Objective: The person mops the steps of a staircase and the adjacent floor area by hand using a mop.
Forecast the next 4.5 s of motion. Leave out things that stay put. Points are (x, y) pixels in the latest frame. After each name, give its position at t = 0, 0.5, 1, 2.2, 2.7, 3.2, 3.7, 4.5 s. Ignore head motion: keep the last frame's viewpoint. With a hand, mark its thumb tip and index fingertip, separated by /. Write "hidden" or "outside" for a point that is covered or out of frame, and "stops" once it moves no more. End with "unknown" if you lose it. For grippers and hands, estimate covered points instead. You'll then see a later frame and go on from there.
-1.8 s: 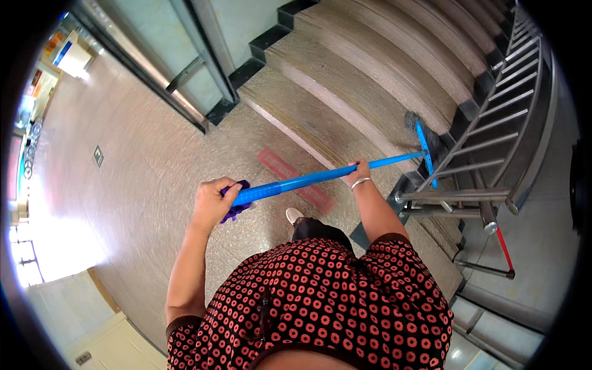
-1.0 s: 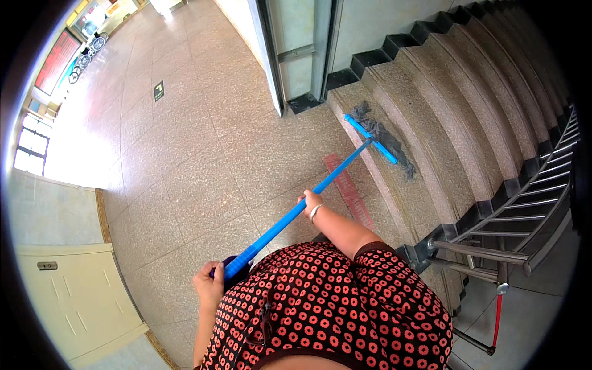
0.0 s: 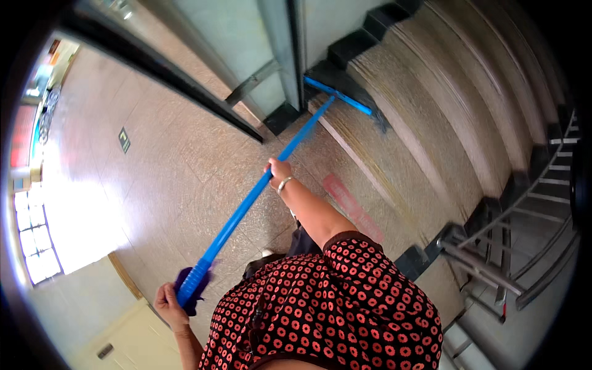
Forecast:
blue mop with gray strings: (287, 153) (364, 223) (343, 291) (278, 220) (282, 235) (319, 322) (351, 349) (406, 350)
purple cloth: (191, 290) (198, 214) (251, 303) (215, 337) (227, 349) outside outside outside
left hand: (166, 286)/(174, 289) (184, 213)/(189, 212) (243, 310)/(242, 310) (197, 349)/(200, 351) (211, 359)/(213, 361) outside outside outside
right hand: (271, 158)/(270, 163) (347, 213)/(345, 216) (361, 260)/(359, 262) (261, 209)/(261, 210) (263, 222)/(263, 225) (305, 296)/(304, 298) (332, 329)/(330, 327) (394, 336)/(392, 338)

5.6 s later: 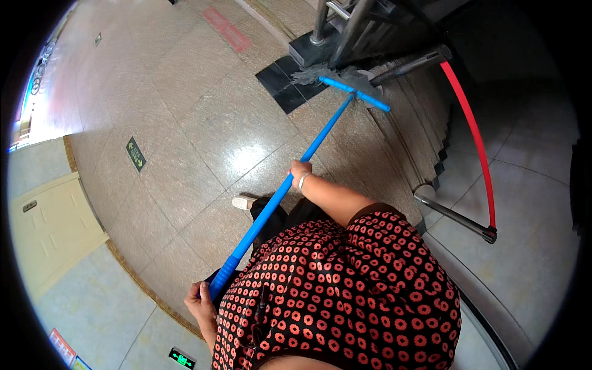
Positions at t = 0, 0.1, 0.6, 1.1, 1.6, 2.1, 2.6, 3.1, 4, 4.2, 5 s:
blue mop with gray strings: (306, 157) (315, 158) (352, 201) (389, 230) (418, 159) (428, 163) (418, 183) (412, 137) (410, 192) (403, 213) (313, 317)
purple cloth: (220, 281) (227, 290) (265, 316) (337, 296) (408, 208) (409, 222) (399, 216) (407, 178) (383, 244) (370, 275) outside
left hand: (201, 285)/(205, 288) (208, 290)/(212, 293) (251, 319)/(250, 320) (335, 301)/(328, 301) (412, 227)/(410, 228) (414, 242)/(411, 243) (402, 225)/(398, 228) (422, 190)/(419, 187) (393, 252)/(388, 255) (375, 287)/(369, 289) outside
right hand: (291, 164)/(292, 166) (298, 164)/(299, 166) (331, 196)/(332, 198) (381, 201)/(380, 203) (399, 150)/(401, 152) (409, 150)/(412, 155) (405, 172)/(407, 173) (402, 127)/(404, 129) (402, 175)/(404, 176) (394, 187)/(396, 186) (301, 270)/(303, 270)

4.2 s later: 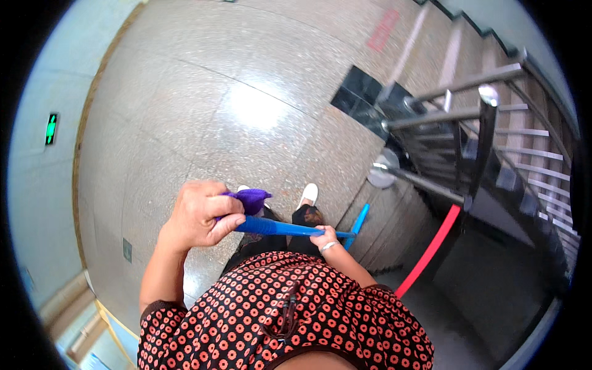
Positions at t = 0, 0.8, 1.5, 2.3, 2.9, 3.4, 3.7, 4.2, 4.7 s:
blue mop with gray strings: (314, 231) (150, 195) (152, 135) (119, 123) (129, 112) (142, 101) (144, 99) (140, 95) (143, 84)
purple cloth: (251, 200) (85, 280) (97, 237) (124, 190) (127, 188) (131, 191) (130, 188) (128, 188) (113, 171)
left hand: (239, 216)/(232, 212) (88, 295)/(88, 297) (86, 233)/(89, 238) (131, 200)/(131, 185) (131, 199)/(134, 188) (133, 202)/(137, 194) (132, 201)/(136, 193) (129, 200)/(133, 193) (113, 179)/(114, 173)
right hand: (321, 224)/(324, 225) (194, 169)/(195, 171) (179, 138)/(182, 139) (218, 103)/(226, 106) (216, 98)/(226, 102) (221, 101)/(231, 107) (221, 103)/(231, 110) (221, 106)/(231, 114) (227, 124)/(238, 131)

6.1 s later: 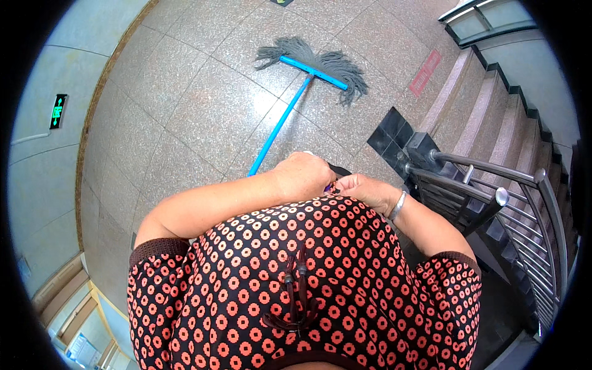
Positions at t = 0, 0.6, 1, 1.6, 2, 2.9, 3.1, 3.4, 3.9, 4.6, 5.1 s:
purple cloth: (329, 188) (290, 166) (311, 154) (300, 188) (305, 183) (292, 172) (294, 170) (296, 171) (298, 173) (301, 176) (281, 216)
left hand: (324, 193)/(321, 184) (336, 177)/(329, 174) (353, 179)/(346, 173) (337, 183)/(335, 181) (348, 175)/(355, 177) (337, 188)/(333, 186) (342, 188)/(341, 185) (348, 187)/(344, 184) (363, 181)/(359, 177) (340, 184)/(341, 185) (317, 193)/(314, 194)
right hand: (335, 198)/(341, 199) (364, 188)/(359, 177) (387, 182)/(382, 174) (377, 178)/(366, 181) (361, 180)/(358, 176) (360, 188)/(354, 190) (381, 205)/(370, 201) (396, 225)/(380, 215) (383, 197)/(376, 193) (390, 215)/(382, 201) (377, 169)/(377, 172)

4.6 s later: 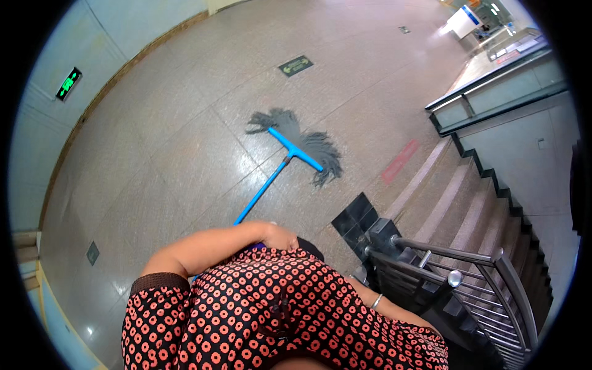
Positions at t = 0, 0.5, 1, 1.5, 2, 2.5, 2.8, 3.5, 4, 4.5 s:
blue mop with gray strings: (251, 204) (251, 204) (251, 204) (228, 219) (232, 225) (224, 242) (195, 251) (117, 245) (67, 251) (50, 259)
purple cloth: (258, 246) (235, 275) (225, 298) (218, 251) (233, 251) (201, 314) (134, 346) (77, 306) hidden hidden
left hand: (290, 259)/(291, 260) (269, 263)/(267, 263) (222, 298)/(223, 297) (227, 240)/(225, 240) (234, 244)/(232, 243) (205, 301)/(203, 298) (144, 326)/(139, 324) (73, 300)/(71, 300) (78, 318)/(79, 322) (65, 287)/(67, 288)
right hand: (330, 290)/(326, 278) (327, 250)/(326, 253) (278, 269)/(280, 268) (276, 256)/(275, 252) (281, 254)/(279, 250) (241, 229)/(240, 234) (222, 223)/(221, 227) (152, 223)/(148, 224) (102, 261)/(105, 263) (71, 265)/(75, 267)

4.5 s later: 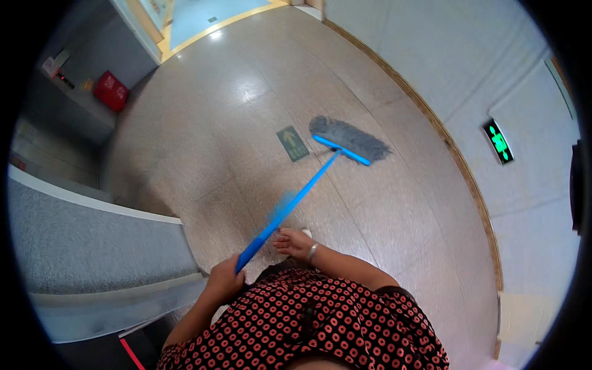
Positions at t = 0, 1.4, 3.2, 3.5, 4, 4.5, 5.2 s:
blue mop with gray strings: (296, 200) (348, 41) (467, 114) (489, 145) (462, 72) (438, 56) (470, 141)
purple cloth: hidden (306, 54) (444, 74) (465, 112) (418, 33) (414, 2) (467, 93)
left hand: (243, 272)/(240, 261) (303, 48)/(300, 45) (449, 78)/(454, 81) (473, 116)/(476, 118) (421, 37)/(427, 41) (418, 4)/(421, 6) (468, 105)/(471, 107)
right hand: (283, 231)/(278, 234) (324, 65)/(322, 68) (453, 117)/(452, 117) (454, 125)/(452, 123) (430, 94)/(427, 92) (418, 62)/(417, 61) (460, 162)/(458, 159)

